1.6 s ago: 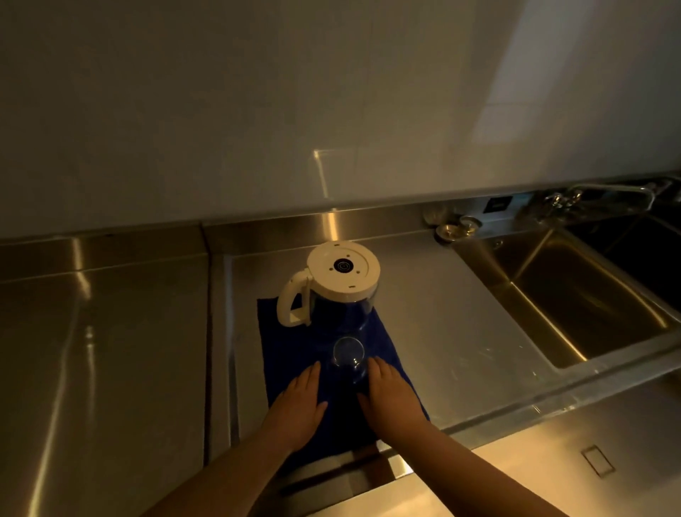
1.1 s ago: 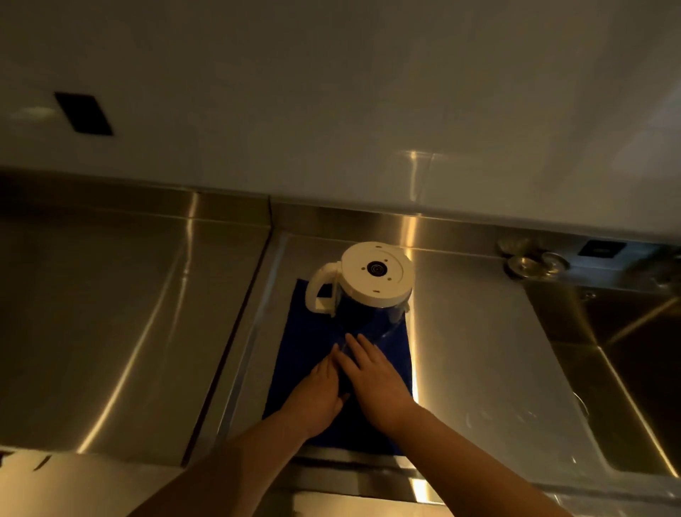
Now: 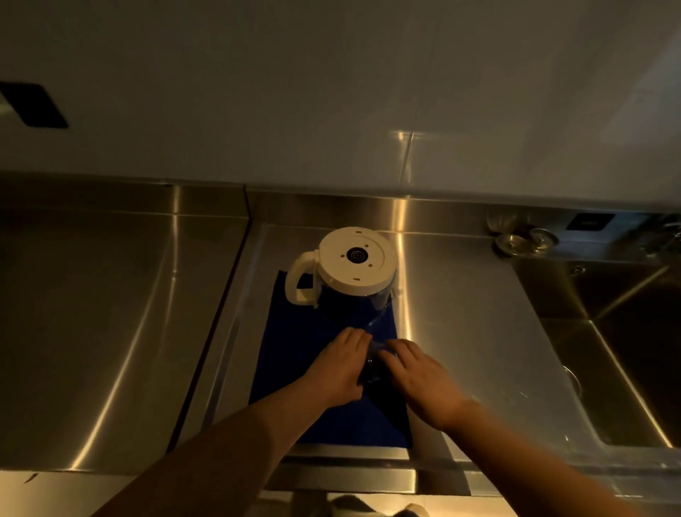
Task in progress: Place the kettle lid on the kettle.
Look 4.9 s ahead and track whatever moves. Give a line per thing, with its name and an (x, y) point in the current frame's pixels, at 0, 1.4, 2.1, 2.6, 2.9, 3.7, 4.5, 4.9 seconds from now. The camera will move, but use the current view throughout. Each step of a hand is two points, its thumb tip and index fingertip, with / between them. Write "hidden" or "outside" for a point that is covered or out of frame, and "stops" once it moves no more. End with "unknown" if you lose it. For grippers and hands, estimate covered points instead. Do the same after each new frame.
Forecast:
glass kettle with cream handle and base: (354, 280) (354, 280) (354, 280) (354, 280) (354, 280) (354, 280) (357, 275) (367, 272)
clear drinking glass: (373, 362) (341, 368) (359, 347) (348, 363) (332, 378) (336, 368) stops
left hand: (365, 379)/(372, 331) (343, 376)/(346, 322) (352, 371)/(355, 312) (343, 395)/(347, 329) (342, 379)/(342, 306) (310, 289)/(319, 245) (312, 272)/(308, 249) (326, 266)/(322, 241)
right hand: (392, 388)/(380, 354) (337, 382)/(325, 351) (355, 393)/(345, 378) (347, 416)/(332, 397) (338, 359)/(334, 345) (339, 291)/(335, 258) (316, 276)/(305, 238) (327, 267)/(321, 239)

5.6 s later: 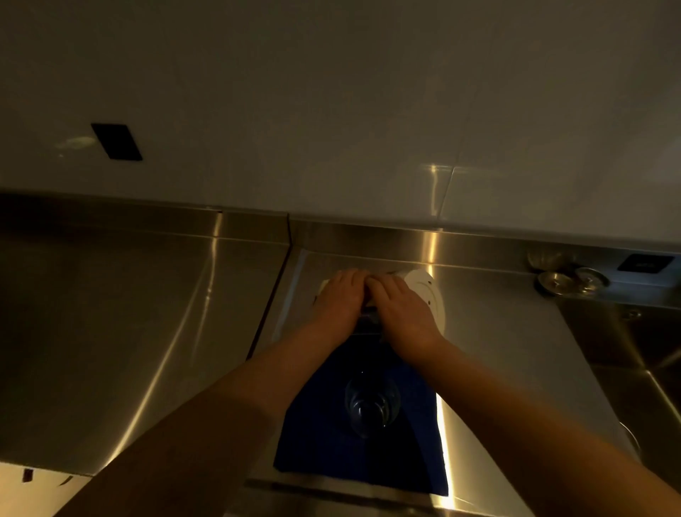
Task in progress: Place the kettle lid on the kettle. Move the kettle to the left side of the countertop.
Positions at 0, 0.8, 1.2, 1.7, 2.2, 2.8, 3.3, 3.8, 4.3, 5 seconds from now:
glass kettle with cream handle and base: (394, 311) (402, 331) (386, 322) (364, 327) (361, 326) (354, 331) (344, 304) (365, 310) (376, 315) (375, 312)
left hand: (369, 293)/(369, 266) (380, 308)/(386, 285) (380, 273)/(396, 249) (358, 288)/(376, 257) (345, 285)/(345, 247) (327, 300)/(325, 289) (352, 282)/(357, 250) (381, 309)/(367, 278) (394, 327)/(384, 302) (395, 394)/(375, 352)
right hand: (374, 323)/(365, 284) (389, 342)/(388, 293) (400, 288)/(384, 265) (382, 320)/(375, 275) (368, 299)/(352, 261) (344, 307)/(328, 275) (367, 307)/(363, 265) (395, 325)/(375, 276) (401, 342)/(391, 307) (392, 347)/(387, 331)

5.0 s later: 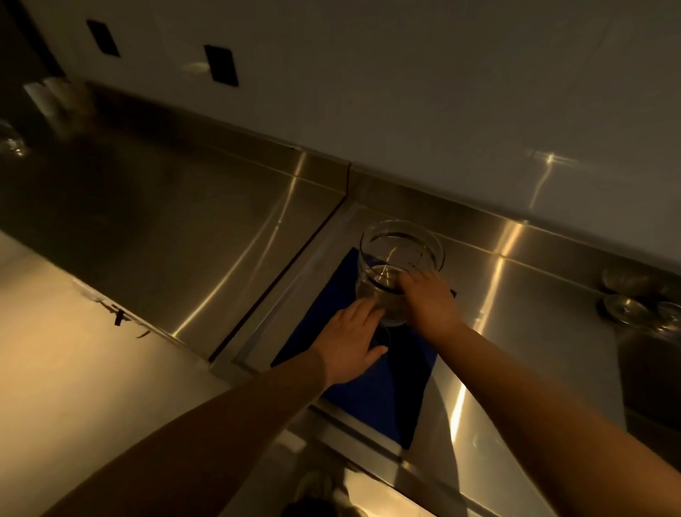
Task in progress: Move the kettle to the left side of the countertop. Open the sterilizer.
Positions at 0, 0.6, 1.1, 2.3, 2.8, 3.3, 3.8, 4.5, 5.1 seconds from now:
glass kettle with cream handle and base: (397, 271) (396, 270) (395, 269) (267, 241) (151, 226) (74, 177) (60, 149) (67, 142) (75, 149)
clear drinking glass: (371, 341) (375, 349) (374, 350) (173, 290) (45, 263) outside outside outside outside
left hand: (386, 343)/(381, 303) (386, 361)/(383, 313) (383, 363)/(384, 313) (181, 302)/(185, 257) (49, 275)/(41, 232) outside outside outside outside
right hand: (400, 304)/(400, 288) (396, 298)/(393, 284) (394, 296)/(392, 284) (230, 253)/(224, 248) (91, 223)/(96, 217) (15, 165)/(18, 166) outside (0, 130)/(1, 124) outside

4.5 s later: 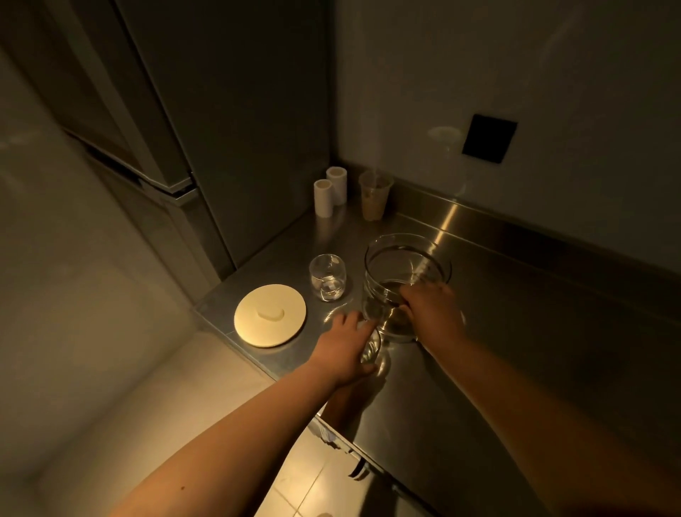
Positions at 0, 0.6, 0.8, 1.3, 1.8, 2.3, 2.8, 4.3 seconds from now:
clear drinking glass: (367, 343) (353, 350) stops
lower sterilizer door with steel frame and glass panel: (149, 235) (149, 235) (149, 235) (149, 235) (149, 235) (149, 235) (156, 249) (123, 272)
left hand: (375, 362)/(376, 312) (333, 358)/(317, 304) (259, 328)/(247, 289) (192, 315)/(207, 295) (200, 309)/(214, 303) (100, 202)/(111, 178) (105, 186)/(113, 159) (43, 214)/(50, 183)
right hand: (399, 310)/(397, 298) (310, 305)/(305, 280) (248, 309)/(245, 286) (212, 305)/(214, 299) (217, 310)/(214, 304) (103, 212)/(106, 192) (117, 201)/(117, 163) (67, 208)/(73, 182)

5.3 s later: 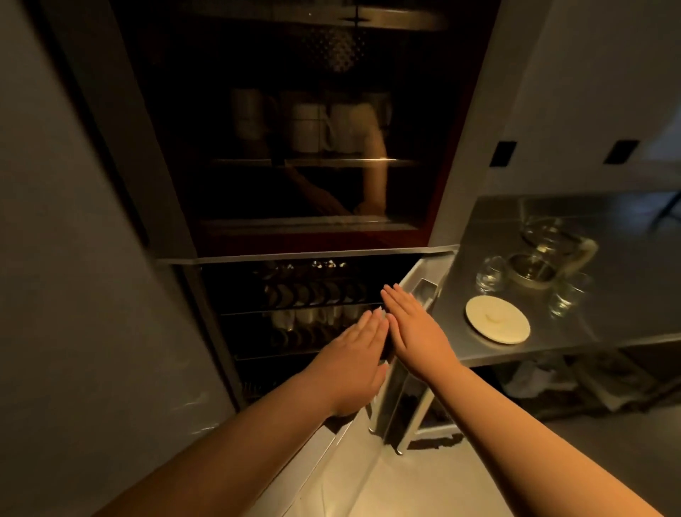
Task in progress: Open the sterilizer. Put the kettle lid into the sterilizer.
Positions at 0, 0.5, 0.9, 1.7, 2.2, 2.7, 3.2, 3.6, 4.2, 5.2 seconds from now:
round cream kettle lid: (497, 320) (497, 320) (497, 320) (497, 320) (497, 320) (497, 320) (497, 320) (497, 320) (496, 318) (515, 287)
lower sterilizer door with steel frame and glass panel: (356, 442) (397, 443) (438, 448) (475, 438) (471, 430) stops
left hand: (390, 357)/(386, 310) (431, 370)/(418, 323) (467, 379)/(458, 333) (475, 341)/(473, 297) (480, 299)/(494, 278) (505, 280)/(515, 273) (517, 297)/(525, 288) (510, 309)/(532, 300) (498, 319)/(510, 314) (517, 292)/(537, 281)
right hand: (385, 313)/(382, 287) (417, 331)/(411, 300) (453, 338)/(442, 308) (479, 337)/(476, 296) (476, 309)/(477, 283) (501, 288)/(490, 292) (541, 296)/(537, 291) (552, 290)/(551, 283) (548, 249)/(552, 238) (537, 252)/(538, 242)

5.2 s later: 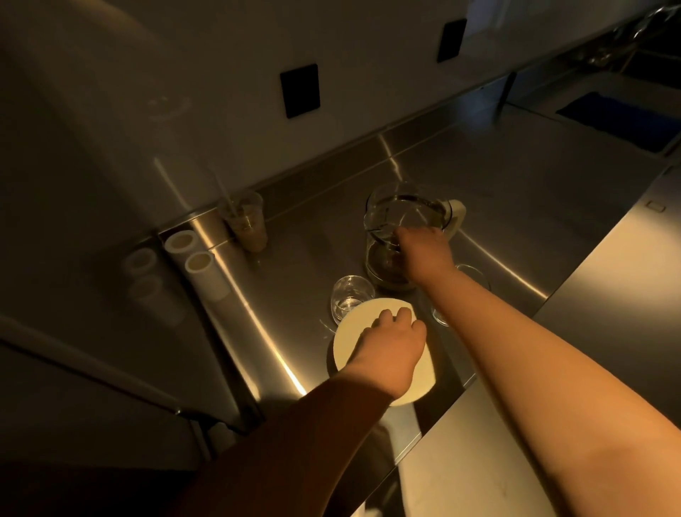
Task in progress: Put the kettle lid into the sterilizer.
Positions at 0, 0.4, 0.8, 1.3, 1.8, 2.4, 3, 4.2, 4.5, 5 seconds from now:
glass kettle with cream handle and base: (404, 235) (406, 229) (408, 227) (409, 228) (416, 231) (446, 194) (524, 237) outside outside outside
round cream kettle lid: (384, 352) (373, 323) (368, 319) (362, 315) (363, 311) (363, 300) (410, 387) hidden hidden hidden
left hand: (389, 361)/(410, 323) (376, 335)/(396, 294) (371, 329)/(388, 291) (369, 321)/(383, 288) (367, 321)/(384, 284) (371, 320)/(393, 266) (401, 388)/(473, 342) unknown
right hand: (397, 255)/(395, 237) (400, 249)/(396, 241) (391, 248)/(384, 230) (386, 241)/(384, 238) (400, 237)/(393, 231) (425, 208)/(418, 195) (536, 281)/(528, 265) unknown

